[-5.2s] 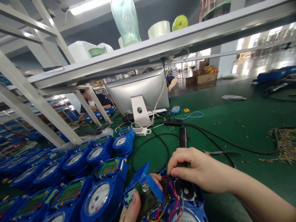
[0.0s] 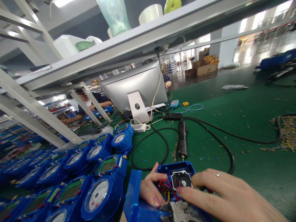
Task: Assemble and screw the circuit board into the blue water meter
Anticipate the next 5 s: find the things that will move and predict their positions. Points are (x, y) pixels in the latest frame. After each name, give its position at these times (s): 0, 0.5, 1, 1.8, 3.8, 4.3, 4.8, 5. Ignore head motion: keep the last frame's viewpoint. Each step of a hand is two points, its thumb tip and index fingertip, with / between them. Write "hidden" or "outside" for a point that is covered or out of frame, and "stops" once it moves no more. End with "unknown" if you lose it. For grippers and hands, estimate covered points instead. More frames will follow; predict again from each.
circuit board with LCD in blue holder: (143, 207) (144, 207) (142, 201) (150, 197) hidden hidden (144, 208) (144, 207)
left hand: (137, 202)/(151, 206) (141, 200)/(151, 203) (140, 208)/(149, 205) (142, 211)/(152, 190) unknown

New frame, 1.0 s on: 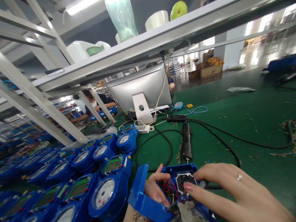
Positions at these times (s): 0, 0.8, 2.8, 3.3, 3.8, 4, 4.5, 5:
circuit board with LCD in blue holder: (148, 200) (156, 197) hidden hidden (150, 208) (151, 207) (151, 207) (146, 200)
gray-handled cutting pliers: (201, 184) (198, 187) hidden hidden (201, 180) (201, 182) (206, 185) (204, 179)
left hand: (146, 208)/(155, 205) (148, 211)/(158, 191) unknown
right hand: (201, 215)/(188, 178) (203, 211)/(183, 191) unknown

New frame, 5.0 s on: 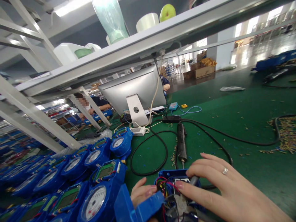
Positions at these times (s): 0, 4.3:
open blue water meter body: (178, 194) (171, 203)
gray-handled cutting pliers: (194, 181) (204, 157)
right hand: (205, 212)/(180, 189) (171, 190)/(173, 199)

